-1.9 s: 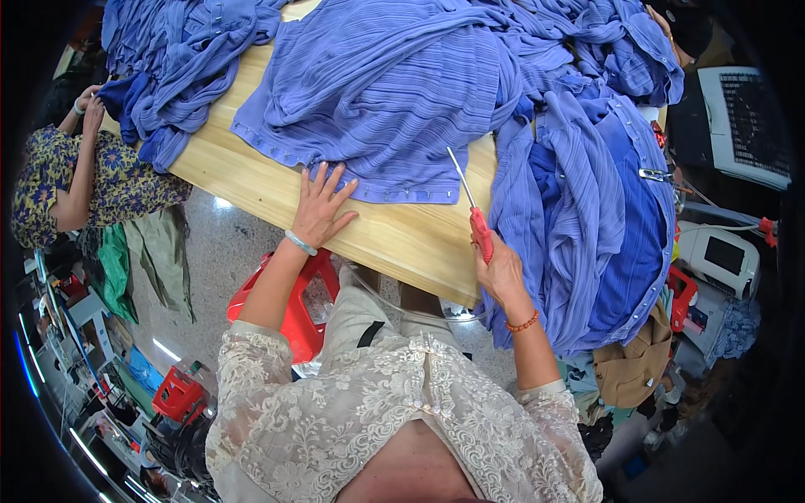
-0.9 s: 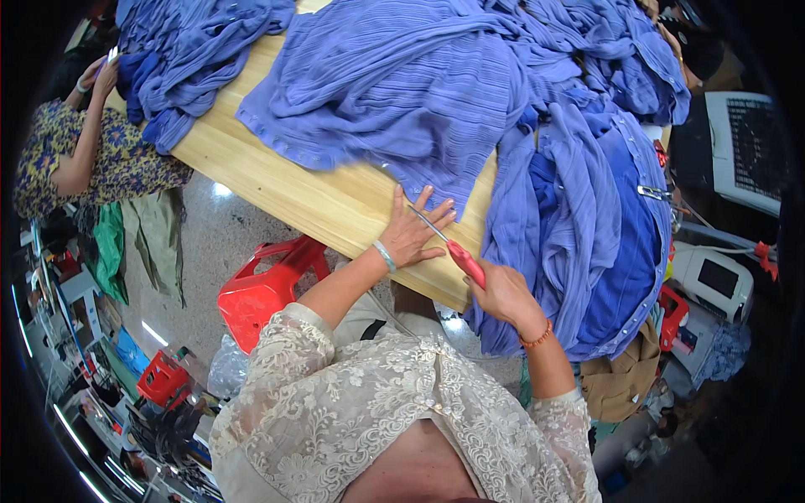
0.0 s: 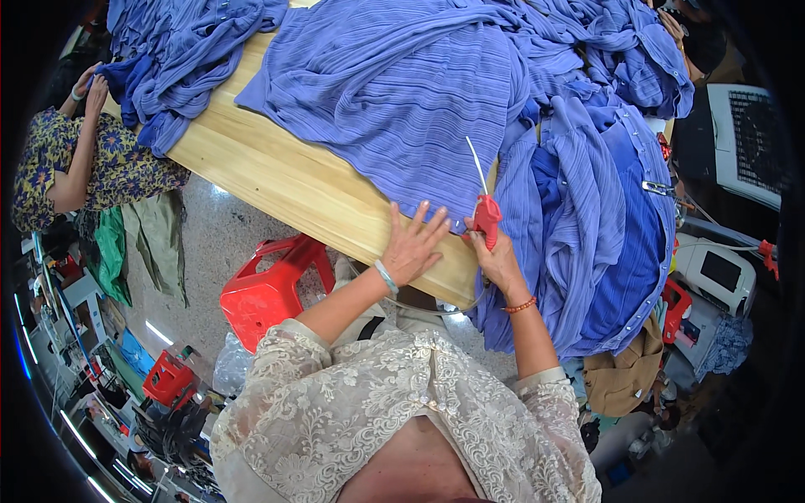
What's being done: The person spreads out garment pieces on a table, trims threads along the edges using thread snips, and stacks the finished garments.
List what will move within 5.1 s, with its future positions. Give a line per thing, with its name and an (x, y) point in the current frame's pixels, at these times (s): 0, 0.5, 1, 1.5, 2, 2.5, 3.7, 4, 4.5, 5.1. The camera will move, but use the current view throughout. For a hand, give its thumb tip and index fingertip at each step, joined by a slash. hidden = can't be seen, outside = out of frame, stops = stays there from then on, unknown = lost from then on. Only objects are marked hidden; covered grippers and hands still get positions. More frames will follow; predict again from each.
purple ribbed cardigan: (400, 101) (393, 99) (396, 108) (385, 113) (384, 112) (386, 108) (391, 94) (390, 84) (387, 102) (388, 106)
red air blow gun: (487, 215) (480, 218) (485, 216) (482, 216) (484, 215) (500, 211) (451, 180) stops
metal thread snips: (658, 189) (658, 189) (658, 189) (658, 189) (658, 189) (658, 189) (658, 189) (658, 189) (660, 172) (629, 213)
left hand: (437, 255)/(446, 221) (356, 176)/(364, 153) (349, 190)/(354, 186) (359, 231)/(366, 212) (380, 213)/(387, 197) (387, 209)/(394, 200) (377, 206)/(380, 200) (375, 208)/(375, 206) (383, 213)/(384, 210) (381, 217)/(382, 215)
right hand: (472, 233)/(470, 221) (471, 236)/(470, 225) (473, 235)/(472, 224) (473, 235)/(473, 224) (474, 233)/(472, 223) (480, 226)/(486, 215) (499, 216)/(513, 194) (629, 203)/(628, 203) (651, 178)/(654, 186) (629, 222)/(631, 187)

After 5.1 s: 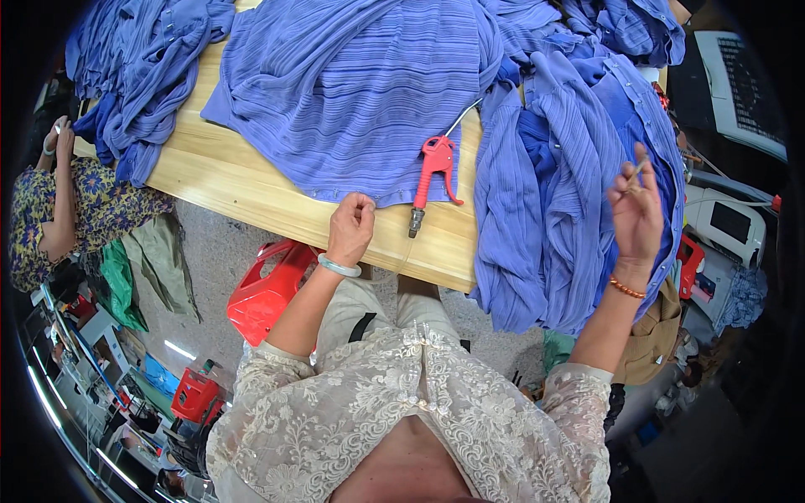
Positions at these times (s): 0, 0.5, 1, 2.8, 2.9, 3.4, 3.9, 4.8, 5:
purple ribbed cardigan: (355, 91) (353, 93) (354, 97) (350, 103) (350, 103) (350, 103) (350, 103) (351, 75) (350, 65)
red air blow gun: (436, 156) (436, 156) (436, 156) (436, 156) (436, 156) (469, 185) (469, 198) (473, 171) (481, 190)
metal thread snips: (635, 176) (418, 204) (391, 207) (444, 194) (442, 185) (451, 209) (448, 225) (455, 191) (463, 217)
left hand: (369, 207)/(369, 205) (370, 208)/(372, 208) (370, 211)/(372, 210) (313, 244)/(308, 250) (271, 248)/(266, 249) (231, 490)/(273, 493) (233, 490)/(291, 496) (272, 138)/(257, 139) (269, 109)/(275, 105)
right hand: (636, 185)/(634, 145) (425, 215)/(428, 197) (409, 221)/(410, 202) (434, 196)/(451, 195) (434, 191)/(451, 196) (446, 214)/(460, 216) (450, 233)/(465, 228) (450, 194)/(468, 201) (456, 213)/(467, 210)

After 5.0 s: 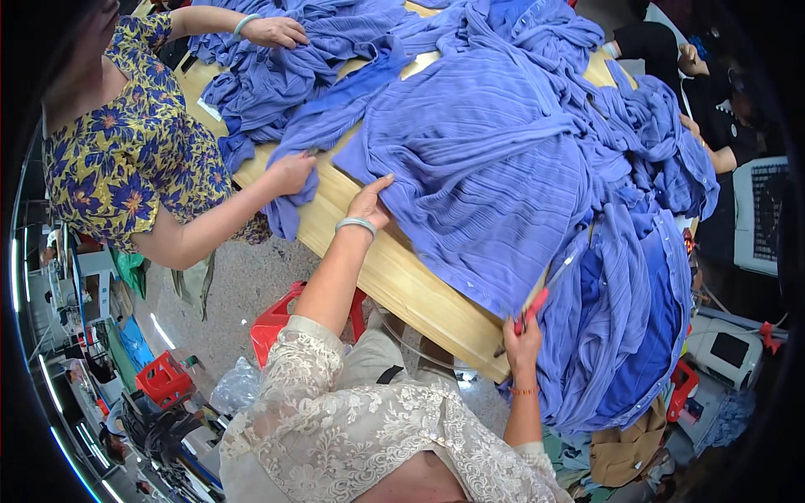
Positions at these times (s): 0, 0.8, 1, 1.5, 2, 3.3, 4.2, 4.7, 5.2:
purple ribbed cardigan: (475, 176) (477, 169) (474, 171) (478, 176) (479, 176) (476, 165) (646, 160) (405, 64) (679, 345)
red air blow gun: (536, 304) (623, 331) (621, 337) (621, 332) (612, 332) (549, 306) (451, 300) (523, 393) (572, 456)
metal thread snips: (519, 323) hidden hidden hidden hidden hidden (439, 329) hidden hidden
left hand: (383, 176)/(384, 174) (340, 179)/(339, 180) (337, 178)/(336, 181) (325, 172)/(325, 178) (321, 177)/(321, 181) (374, 161)/(365, 167) unknown
right hand: (508, 317)/(516, 317) (595, 338)/(599, 340) (595, 341)/(598, 343) (593, 341)/(596, 345) (584, 342)/(586, 345) (527, 320)/(532, 326) (451, 333)/(461, 322) (527, 324)/(542, 312) (560, 455)/(568, 456)

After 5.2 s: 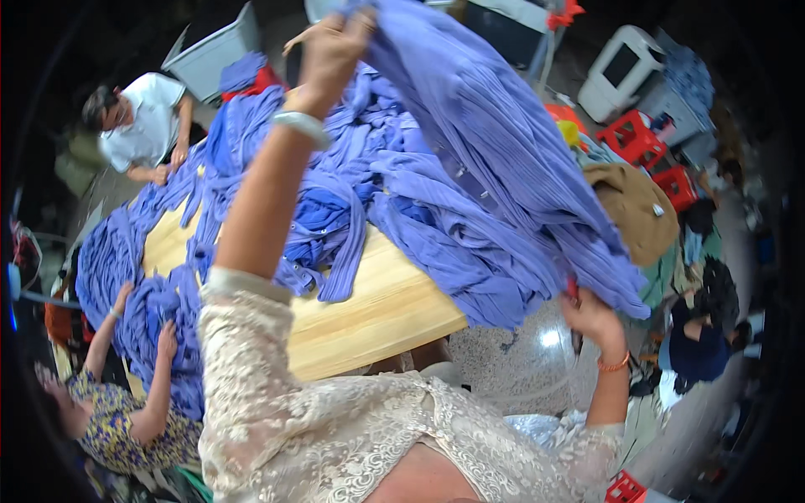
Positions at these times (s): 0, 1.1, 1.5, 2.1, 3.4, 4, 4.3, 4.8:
purple ribbed cardigan: (491, 145) (449, 204) stops
red air blow gun: (572, 292) (403, 251) (407, 247) (399, 253) hidden (404, 262) stops
metal thread snips: hidden (396, 265) (403, 261) (408, 267) hidden hidden (416, 316) (409, 305)
purple ribbed cardigan: hidden (286, 236) (297, 302) (301, 300) (288, 321) (337, 289) (332, 291) (330, 284)
left hand: (359, 21)/(354, 25) (275, 284)/(273, 286) (305, 351)/(300, 351) (280, 273)/(270, 276) (238, 379)/(228, 359) (279, 341)/(269, 326) (259, 330)/(262, 325) (266, 329)/(256, 314)
right hand: (563, 304)/(572, 296) (391, 274)/(414, 271) (398, 270)/(419, 268) (410, 271)/(409, 264) (340, 206)/(334, 191) (417, 324)/(415, 307) (425, 304)/(420, 296) (401, 321)/(394, 306)

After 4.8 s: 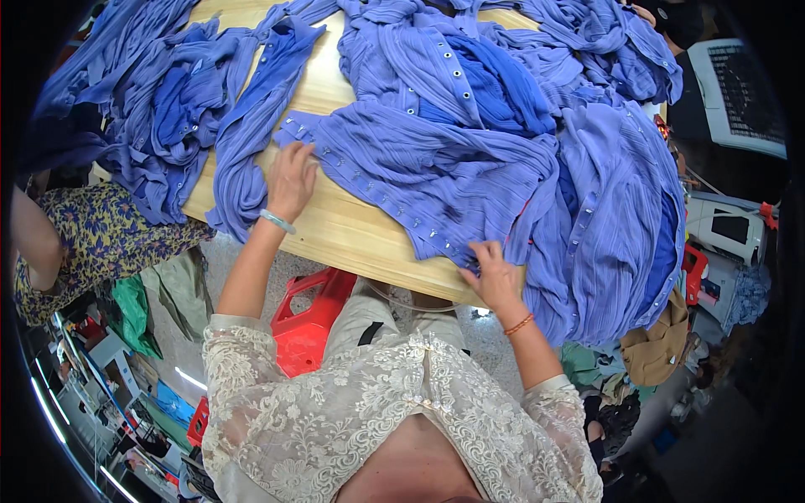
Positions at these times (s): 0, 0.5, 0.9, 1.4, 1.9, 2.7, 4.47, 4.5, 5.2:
red air blow gun: (525, 214) (525, 214) (525, 214) (525, 214) (525, 214) (496, 215) (552, 281) (552, 274) (429, 226)
metal thread snips: (524, 274) (544, 256) (697, 262) (691, 251) stops
purple ribbed cardigan: (434, 176) (441, 181) (446, 178) (457, 185) (449, 184) (430, 173) (436, 202) (436, 202) (420, 164)
left hand: (310, 165)/(312, 142) (331, 192)/(333, 174) (364, 223)/(370, 203) (417, 248)/(427, 220) (421, 278)/(435, 251) (447, 280)/(447, 261) (505, 330)/(505, 306) (509, 329)/(508, 304) (353, 150)/(325, 120)
right hand: (469, 267)/(475, 248) (496, 259)/(504, 236) (646, 242)/(664, 232) (538, 234)/(537, 230) (506, 239)/(513, 223) (477, 211)/(498, 198) (558, 293)/(601, 267) (549, 295)/(590, 266) (426, 241)/(430, 214)

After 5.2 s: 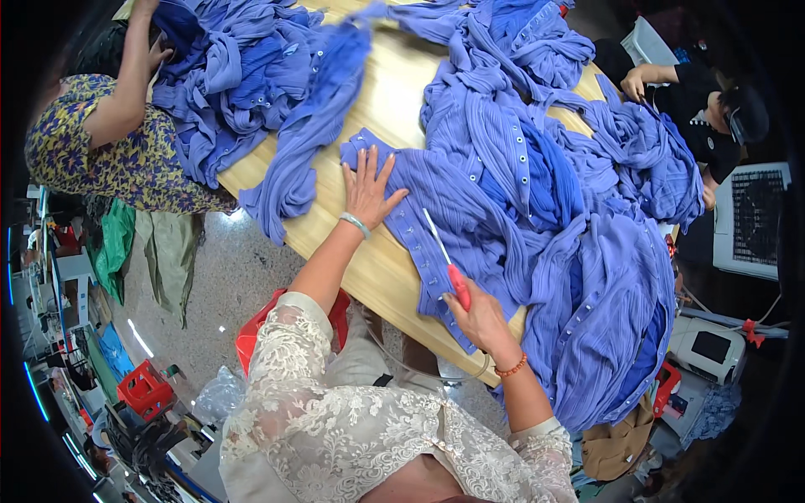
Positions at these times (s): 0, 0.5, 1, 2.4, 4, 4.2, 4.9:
red air blow gun: (458, 283) (414, 202) (460, 287) (503, 392) (539, 387) (534, 380) (615, 454)
purple ribbed cardigan: (459, 226) (452, 226) (455, 228) (458, 225) (474, 270) (459, 258) (445, 321)
left hand: (403, 192)/(391, 154) (414, 202)/(396, 159) (411, 196)/(390, 153) (434, 276)/(439, 245) (433, 281)/(446, 260) (352, 224)/(356, 199) (270, 413)/(345, 317)
right hand: (447, 296)/(456, 273) (422, 239)/(439, 246) (451, 304)/(468, 308) (488, 378)/(494, 368) (515, 371)/(515, 369) (503, 364)/(504, 369) (439, 351)/(507, 286)

